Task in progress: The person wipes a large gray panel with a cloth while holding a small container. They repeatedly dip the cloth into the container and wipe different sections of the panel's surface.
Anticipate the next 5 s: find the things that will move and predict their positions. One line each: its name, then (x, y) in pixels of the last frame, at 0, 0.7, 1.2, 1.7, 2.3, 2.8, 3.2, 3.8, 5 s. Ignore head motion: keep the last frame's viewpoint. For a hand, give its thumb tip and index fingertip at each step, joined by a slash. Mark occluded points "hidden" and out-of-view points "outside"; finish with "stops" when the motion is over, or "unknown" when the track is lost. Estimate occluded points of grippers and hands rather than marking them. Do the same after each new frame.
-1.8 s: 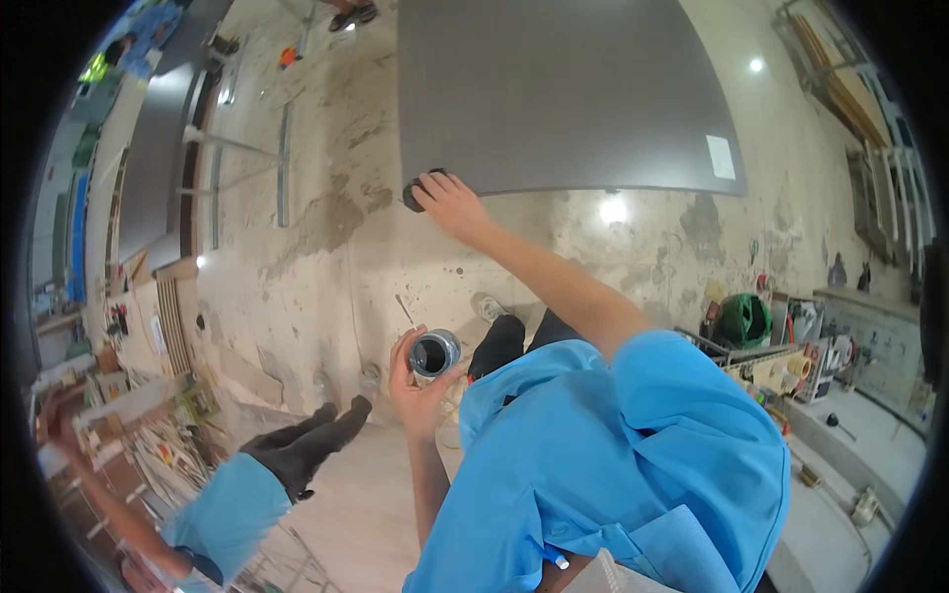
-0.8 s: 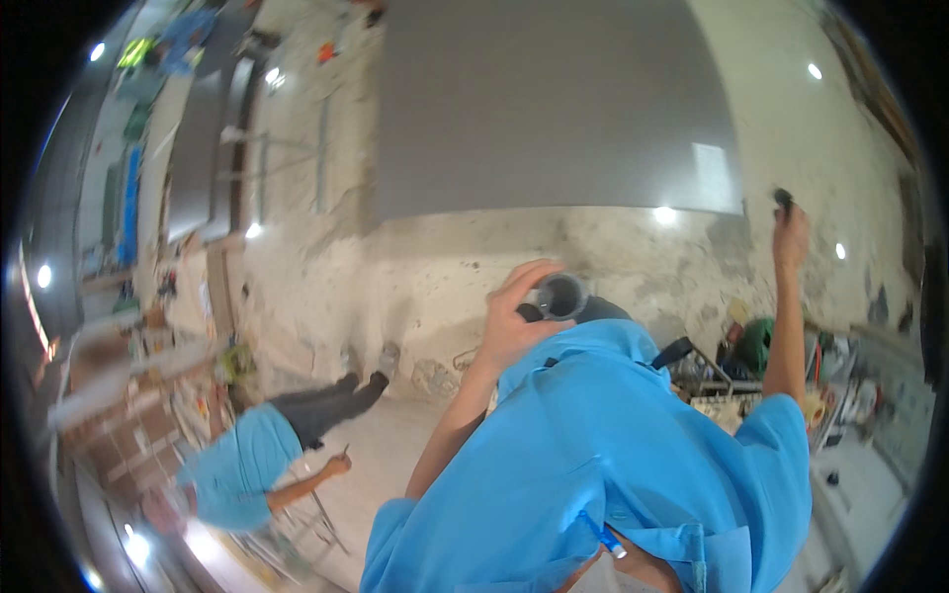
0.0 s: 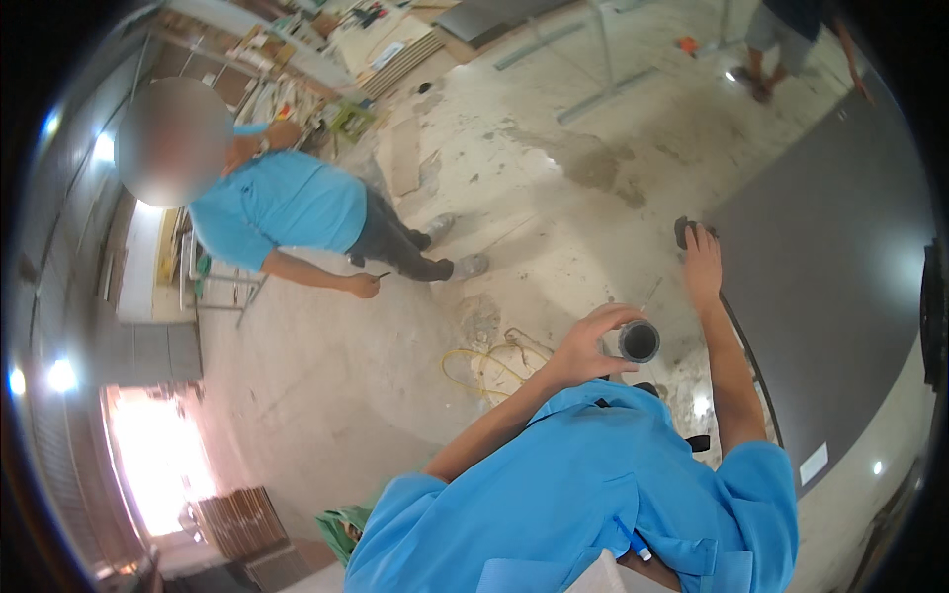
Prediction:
small open jar of dark paint: (635, 341) (621, 297) (612, 307) (614, 309) (612, 312) (602, 308) (603, 302) (525, 324) (630, 353)
black cloth: (688, 233) (658, 313) (652, 322) (650, 330) (641, 338) (645, 314) (641, 301) (387, 290) (676, 465)
thin touch-up brush: hidden hidden (625, 258) (630, 262) (645, 286) (646, 266) hidden hidden (689, 432)
left hand: (631, 371)/(642, 317) (622, 327)/(619, 274) (614, 339)/(612, 283) (611, 344)/(614, 286) (603, 347)/(620, 294) (597, 339)/(613, 287) (598, 335)/(604, 280) (540, 350)/(518, 306) (618, 376)/(643, 336)
right hand: (693, 256)/(690, 230) (650, 271)/(643, 283) (632, 294)/(623, 283) (632, 291)/(619, 279) (631, 296)/(627, 293) (641, 276)/(640, 275) (636, 266)/(634, 264) (380, 296)/(373, 293) (685, 441)/(686, 442)

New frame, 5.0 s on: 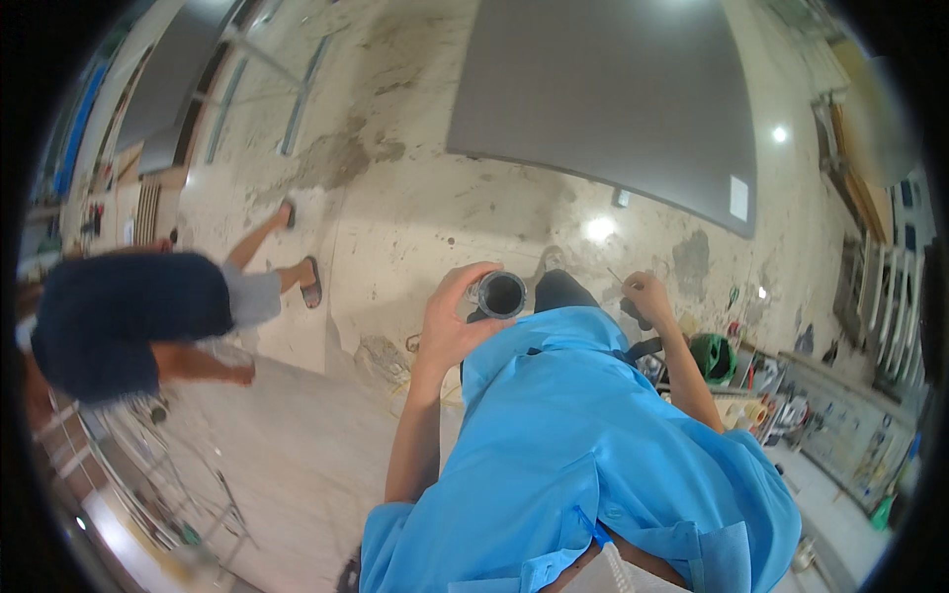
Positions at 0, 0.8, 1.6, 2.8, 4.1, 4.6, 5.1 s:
small open jar of dark paint: (500, 295) (704, 303) (779, 219) (803, 290) (789, 275) (772, 315) (776, 310)
black cloth: (635, 310) (694, 296) hidden hidden (809, 257) (742, 228) (750, 233)
thin touch-up brush: (617, 277) (683, 276) hidden (818, 290) (798, 257) (725, 230) (741, 232)
left hand: (511, 322)/(495, 270) (705, 328)/(710, 281) (771, 230)/(783, 202) (799, 296)/(801, 286) (793, 271)/(784, 275) (779, 311)/(765, 316) (782, 307)/(769, 312)
right hand: (621, 287)/(622, 286) (694, 276)/(691, 277) (809, 238)/(811, 230) (825, 285)/(825, 284) (804, 254)/(802, 254) (738, 221)/(740, 223) (747, 230)/(745, 227)

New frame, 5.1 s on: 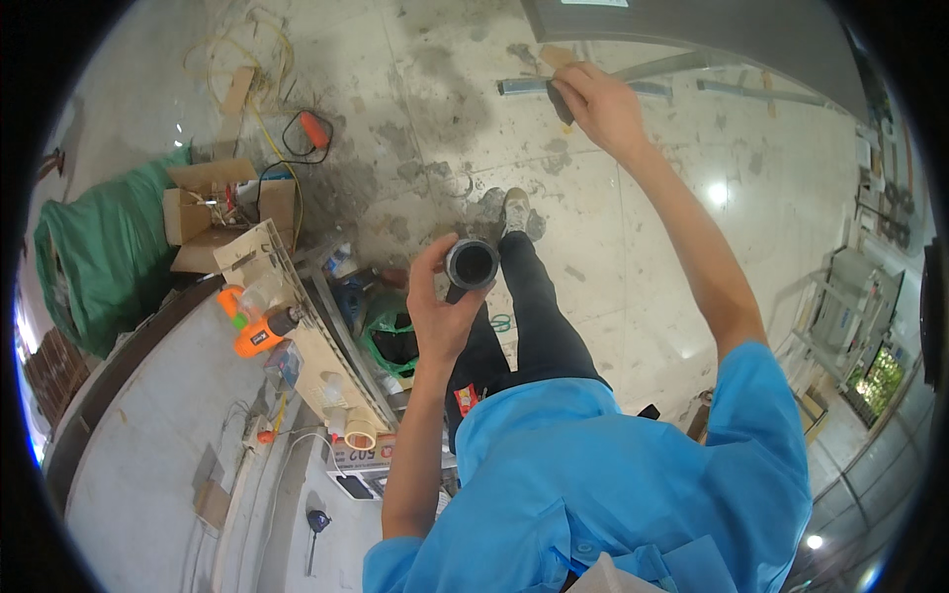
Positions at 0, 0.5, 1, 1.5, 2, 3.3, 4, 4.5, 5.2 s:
small open jar of dark paint: (470, 264) (476, 267) (478, 265) (472, 268) (448, 277) (496, 258) (510, 257) (566, 250) (616, 233)
black cloth: (560, 101) (564, 85) (561, 87) (508, 91) hidden (539, 85) (557, 80) (597, 72) (634, 69)
thin touch-up brush: (544, 68) (551, 56) (546, 56) (474, 65) (477, 110) (551, 53) (569, 48) (606, 45) (637, 44)
left hand: (488, 279)/(452, 239) (493, 283)/(458, 241) (496, 281)/(460, 239) (490, 286)/(454, 243) (468, 288)/(427, 250) (513, 277)/(481, 228) (524, 276)/(496, 227) (573, 270)/(557, 215) (621, 255)/(612, 199)
right hand: (560, 84)/(560, 76) (565, 64)/(568, 54) (559, 67)/(562, 62) (509, 75)/(506, 67) (506, 108)/(499, 105) (552, 63)/(548, 64) (576, 57)/(573, 56) (611, 54)/(607, 52) (652, 56)/(645, 53)

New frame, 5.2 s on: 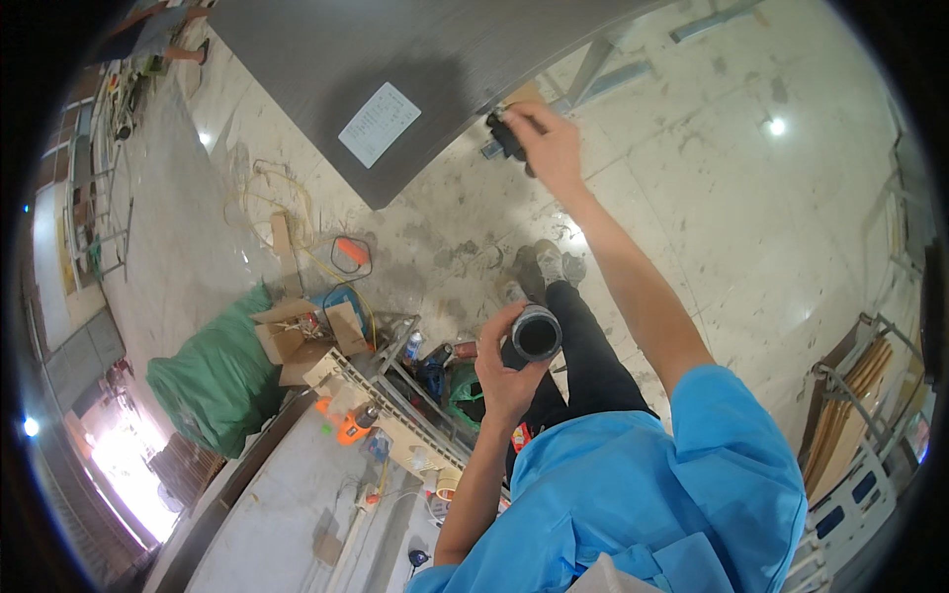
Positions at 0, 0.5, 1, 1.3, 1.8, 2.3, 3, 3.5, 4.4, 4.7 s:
small open jar of dark paint: (535, 334) (532, 326) (535, 314) (567, 290) (667, 253) (688, 242) (658, 243) (705, 208) (765, 173) (766, 166)
black cloth: (507, 138) (525, 128) (554, 101) (588, 81) (589, 80) (598, 72) (672, 32) (675, 26) (687, 26) (675, 28)
thin touch-up brush: (494, 108) (510, 93) (549, 73) (577, 53) (574, 53) (581, 45) (665, 9) (673, 7) (686, 3) hidden
left hand: (553, 348)/(516, 307) (549, 341)/(517, 294) (552, 331)/(523, 281) (586, 310)/(555, 258) (684, 272)/(651, 216) (705, 265)/(673, 209) (674, 265)/(643, 208) (718, 231)/(691, 174) (779, 196)/(750, 142) (776, 190)/(751, 133)
right hand: (514, 110)/(512, 108) (532, 96)/(532, 92) (560, 76)/(558, 73) (592, 58)/(590, 56) (594, 57)/(593, 57) (602, 52)/(599, 50) (670, 15)/(667, 16) (677, 11)/(675, 10) (684, 11)/(681, 12) (677, 16)/(672, 15)

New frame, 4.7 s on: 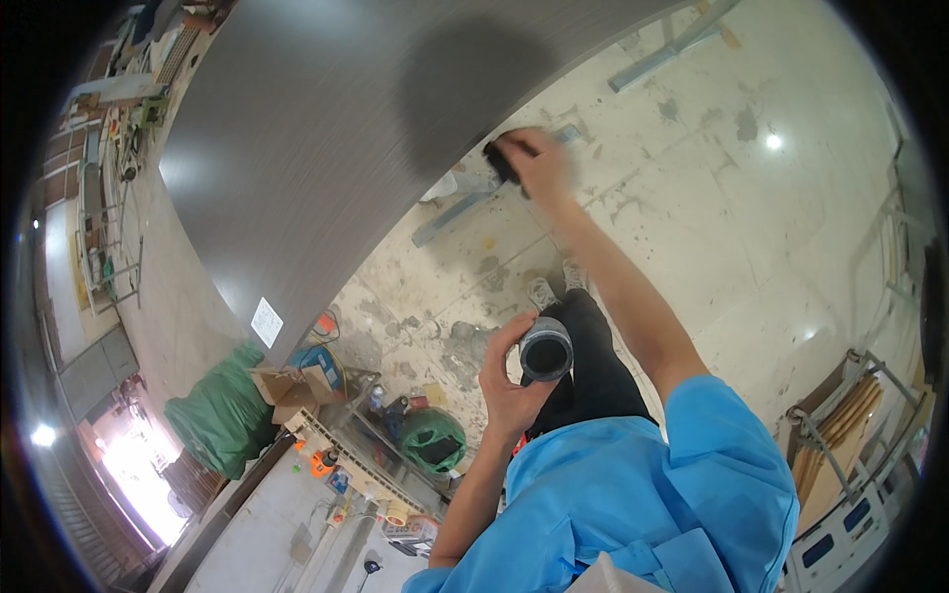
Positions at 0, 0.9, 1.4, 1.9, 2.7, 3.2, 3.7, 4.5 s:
small open jar of dark paint: (546, 351) (540, 344) (565, 329) (648, 289) (696, 260) (682, 273) (726, 245) (754, 220)
black cloth: (503, 162) (552, 121) (575, 101) (603, 88) (597, 87) (633, 59) stops
thin touch-up brush: hidden hidden hidden (601, 59) (622, 42) (635, 32) (638, 30) hidden
left hand: (567, 368)/(526, 322) (559, 361)/(523, 312) (579, 347)/(548, 296) (665, 308)/(634, 254) (710, 282)/(679, 223) (696, 294)/(667, 238) (741, 267)/(712, 209) (768, 241)/(739, 185)
right hand: (504, 145)/(504, 140) (554, 103)/(556, 100) (581, 83)/(579, 81) (604, 70)/(601, 70) (596, 69)/(597, 71) (636, 40)/(633, 41) (641, 39)/(638, 42) (633, 46)/(632, 45)

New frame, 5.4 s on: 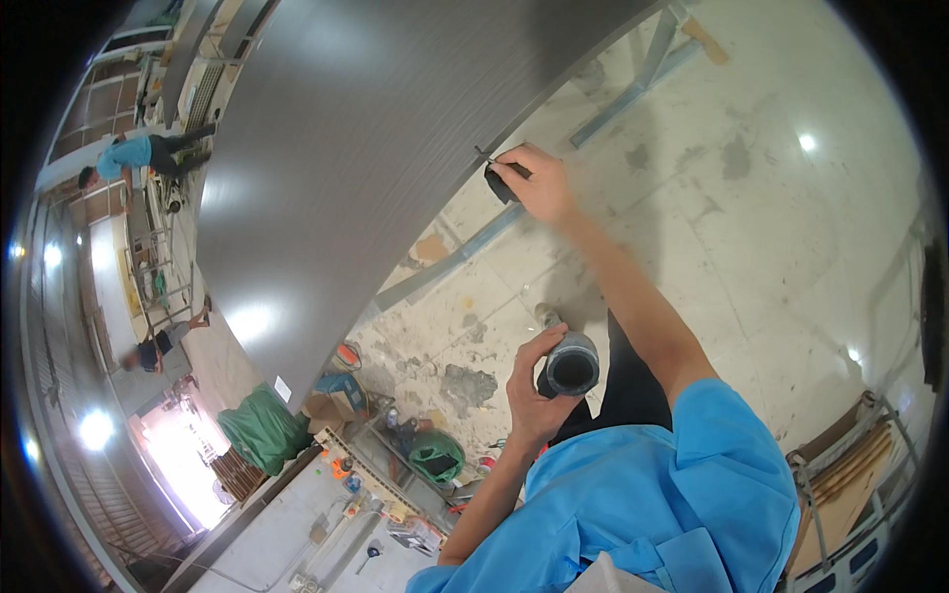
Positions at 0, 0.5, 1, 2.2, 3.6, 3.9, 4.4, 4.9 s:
small open jar of dark paint: (571, 366) (600, 345) (617, 333) (630, 317) (628, 316) (620, 334) (611, 257) (699, 159)
black cloth: (503, 182) (523, 156) (554, 136) (579, 106) (505, 148) (584, 203) (694, 221) (798, 81)
thin touch-up brush: (485, 156) (515, 131) (546, 109) hidden hidden hidden hidden (732, 137)
left hand: (593, 384)/(557, 335) (624, 365)/(585, 311) (641, 350)/(599, 296) (654, 339)/(614, 281) (653, 337)/(610, 277) (644, 352)/(601, 292) (630, 280)/(584, 235) (704, 186)/(676, 130)
right hand: (502, 158)/(505, 154) (522, 136)/(524, 133) (550, 120)/(554, 123) (576, 93)/(581, 94) (495, 140)/(492, 132) (577, 179)/(576, 176) (684, 195)/(676, 181) (767, 149)/(754, 139)

